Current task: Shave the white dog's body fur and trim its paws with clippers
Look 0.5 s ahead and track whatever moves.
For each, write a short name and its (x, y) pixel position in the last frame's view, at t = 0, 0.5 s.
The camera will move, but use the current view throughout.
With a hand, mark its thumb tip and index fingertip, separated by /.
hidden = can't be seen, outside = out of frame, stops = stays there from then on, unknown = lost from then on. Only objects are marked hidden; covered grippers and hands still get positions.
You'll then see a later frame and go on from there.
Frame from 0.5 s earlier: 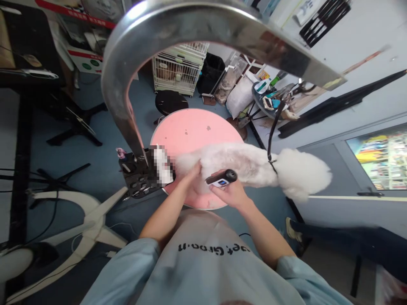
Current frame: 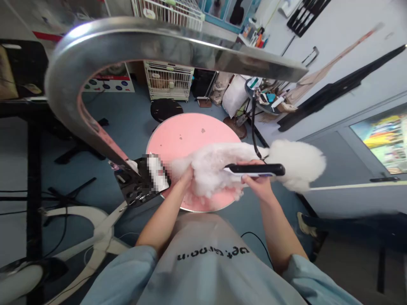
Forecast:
black and white electric clippers: (254, 170) (246, 168)
right hand: (239, 177)/(246, 166) (232, 176)/(235, 170)

